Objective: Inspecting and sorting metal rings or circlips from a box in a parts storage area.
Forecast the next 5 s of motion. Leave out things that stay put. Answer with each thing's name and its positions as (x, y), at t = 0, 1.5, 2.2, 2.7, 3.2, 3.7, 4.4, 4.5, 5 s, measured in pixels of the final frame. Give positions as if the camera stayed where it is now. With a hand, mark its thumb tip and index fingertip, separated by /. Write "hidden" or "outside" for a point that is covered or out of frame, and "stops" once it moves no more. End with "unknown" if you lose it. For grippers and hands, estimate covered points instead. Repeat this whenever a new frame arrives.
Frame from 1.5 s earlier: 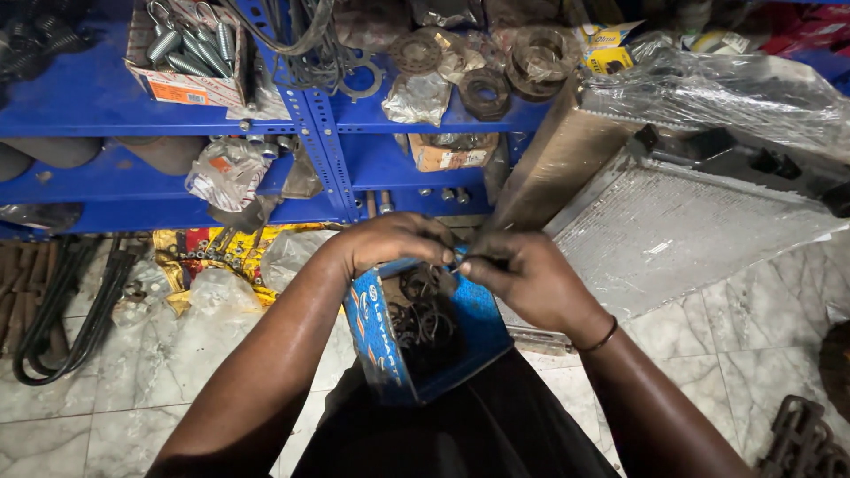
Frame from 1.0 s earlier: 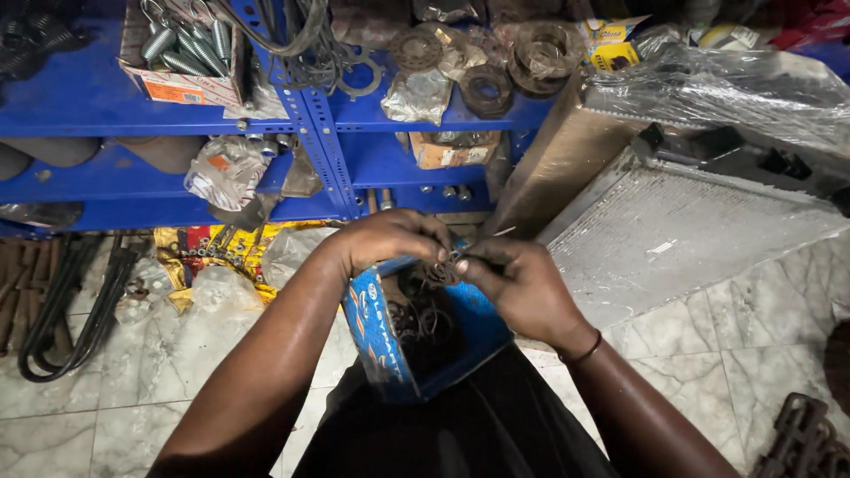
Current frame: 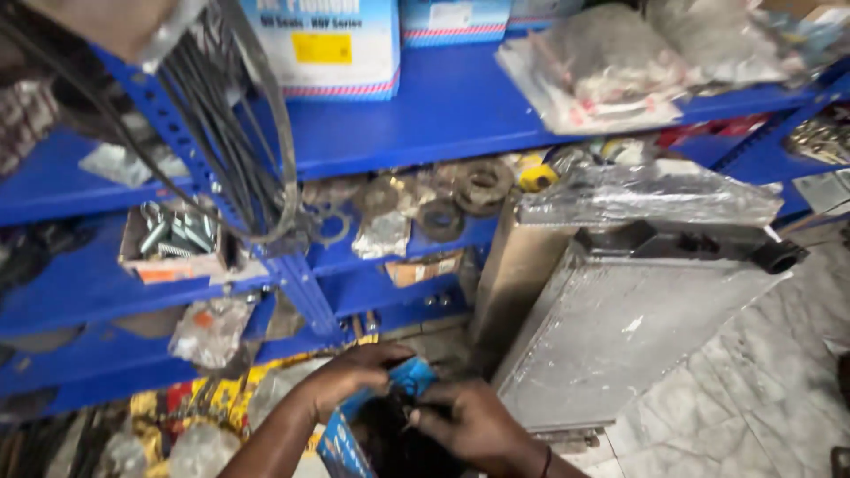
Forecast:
blue Leyparts cardboard box: (376, 428) (393, 225) (417, 211) stops
bunch of metal circlips: (402, 405) (461, 258) (492, 290) (539, 336) (572, 397) (573, 404) (564, 405) (562, 406) (545, 417)
left hand: (382, 389)/(414, 361) (362, 207)/(352, 197) (423, 283)/(414, 263) (526, 346)/(524, 335) (568, 386)/(567, 378) (574, 394)/(573, 385) (566, 395)/(565, 388) (565, 396)/(562, 389) (541, 409)/(544, 395)
right hand: (414, 419)/(413, 407) (482, 253)/(474, 259) (512, 273)/(507, 289) (565, 330)/(550, 337) (592, 402)/(574, 409) (583, 412)/(566, 420) (577, 411)/(560, 419) (573, 411)/(558, 421) (545, 435)/(550, 431)

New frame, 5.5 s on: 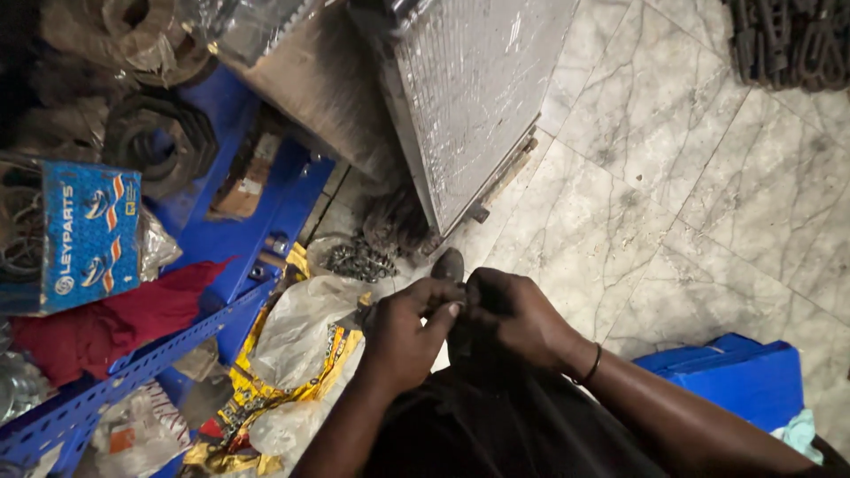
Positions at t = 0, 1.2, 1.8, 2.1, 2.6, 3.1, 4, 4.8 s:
bunch of metal circlips: (462, 303) (458, 338) (457, 344) (456, 343) (453, 348) (432, 311) (383, 275) (390, 280)
left hand: (455, 307)/(456, 295) (452, 338)/(451, 329) (451, 337)/(450, 333) (448, 342)/(449, 333) (449, 346)/(447, 337) (414, 315)/(413, 312) (364, 280)/(364, 272) unknown
right hand: (463, 315)/(474, 311) (465, 344)/(454, 321) (462, 342)/(454, 326) (464, 347)/(451, 322) (462, 362)/(453, 325) (503, 308)/(486, 293) (326, 138)/(326, 133) (305, 73)/(319, 68)

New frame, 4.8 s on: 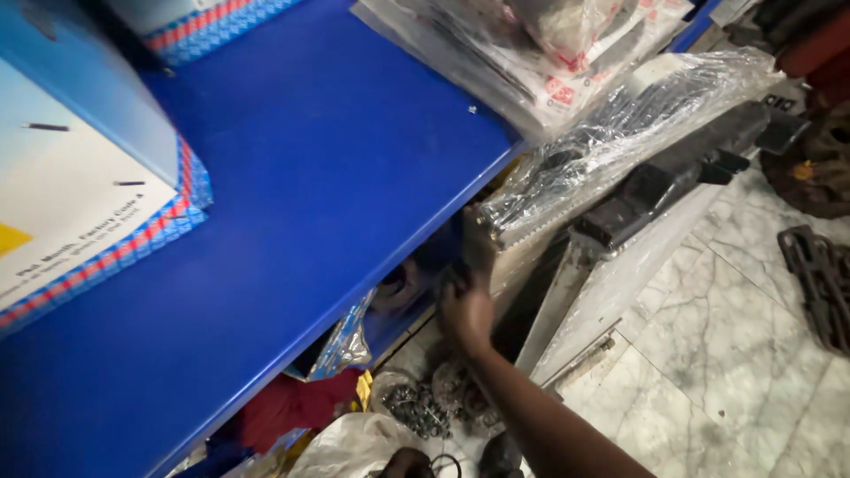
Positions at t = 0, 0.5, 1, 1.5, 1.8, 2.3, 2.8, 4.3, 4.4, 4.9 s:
right hand: (450, 287)/(459, 283) outside outside outside outside outside outside outside outside outside

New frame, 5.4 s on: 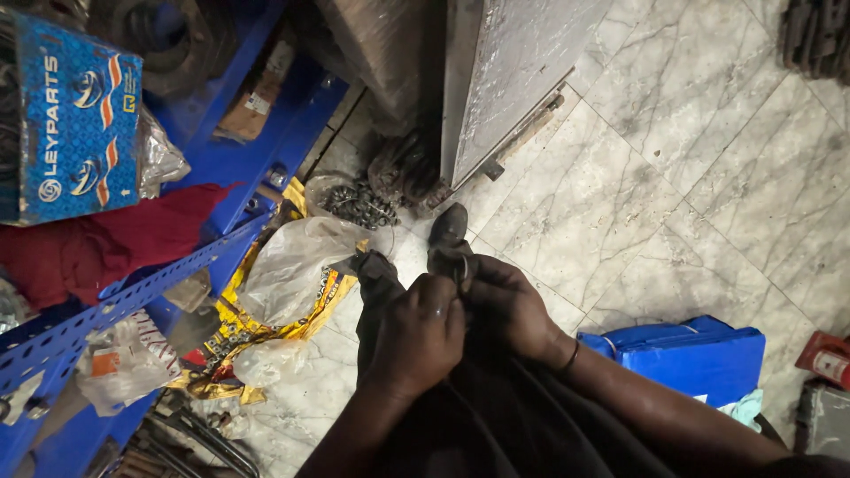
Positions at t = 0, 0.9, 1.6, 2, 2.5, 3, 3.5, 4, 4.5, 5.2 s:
bunch of metal circlips: (461, 274) (449, 258) (450, 267) (443, 259) (442, 287) (447, 285) (446, 289) (442, 298) (447, 303) (447, 313)
left hand: (456, 299)/(450, 293) (441, 278)/(447, 279) (450, 287)/(447, 279) (435, 280)/(439, 274) (432, 276)/(440, 277) (443, 281)/(446, 280) (441, 293)/(442, 283) (438, 289)/(443, 288) (444, 304)/(445, 295) (437, 303)/(442, 297)
right hand: (467, 285)/(459, 281) (460, 274)/(447, 264) (461, 277)/(451, 273) (463, 280)/(461, 248) (459, 291)/(447, 276) (457, 286)/(445, 287) (453, 294)/(450, 287) (453, 297)/(448, 300) (456, 298)/(448, 302) (460, 307)/(450, 305)

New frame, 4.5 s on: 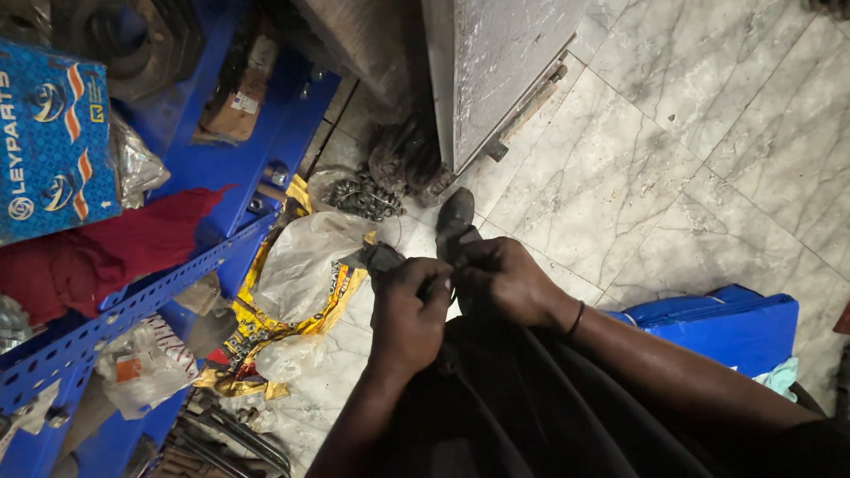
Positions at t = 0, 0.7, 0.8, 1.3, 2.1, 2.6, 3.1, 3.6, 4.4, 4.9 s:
bunch of metal circlips: (450, 281) (452, 291) (450, 295) (458, 308) (429, 264) (441, 267) (449, 281) (458, 284) stops
left hand: (447, 283)/(447, 274) (439, 283)/(445, 276) (439, 283)/(445, 277) (453, 294)/(454, 291) (433, 278)/(442, 276) (443, 281)/(444, 276) (452, 289)/(452, 291) (457, 286)/(455, 286) (464, 294)/(464, 294) (462, 301)/(463, 301)
right hand: (459, 275)/(452, 280) (464, 284)/(455, 283) (465, 286)/(455, 288) (478, 269)/(471, 281) (472, 287)/(469, 275) (460, 289)/(463, 274) (472, 303)/(463, 268) (464, 311)/(454, 248) (464, 322)/(464, 293) (466, 321)/(454, 285)

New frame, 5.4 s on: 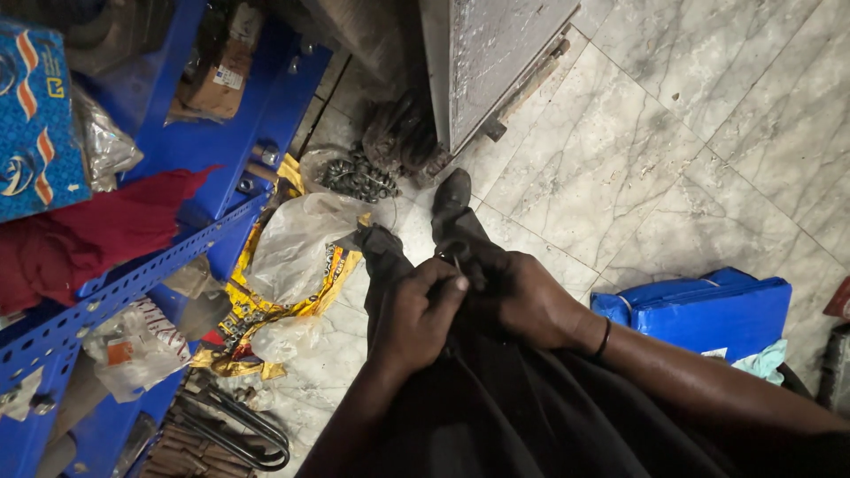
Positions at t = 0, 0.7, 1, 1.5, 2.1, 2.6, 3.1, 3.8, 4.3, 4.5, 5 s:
bunch of metal circlips: (454, 260) (463, 276) (461, 275) (464, 281) (468, 287) (464, 273) (453, 271) (447, 272) (448, 268) (439, 256) (443, 260)
left hand: (462, 282)/(460, 284) (462, 287)/(455, 295) (463, 298)/(462, 300) (464, 299)/(462, 300) (467, 306)/(463, 307) (471, 306)/(465, 303) (465, 307)/(464, 302) (455, 302)/(462, 304) (454, 294)/(459, 300) (445, 273)/(451, 270) (453, 266)/(451, 269)
right hand: (464, 302)/(450, 251) (460, 313)/(459, 286) (469, 320)/(467, 299) (469, 321)/(481, 306) (474, 320)/(488, 308) (478, 320)/(474, 301) (482, 322)/(468, 302) (473, 319)/(458, 284) (474, 314)/(465, 283) (475, 307)/(480, 286) (478, 310)/(461, 290)

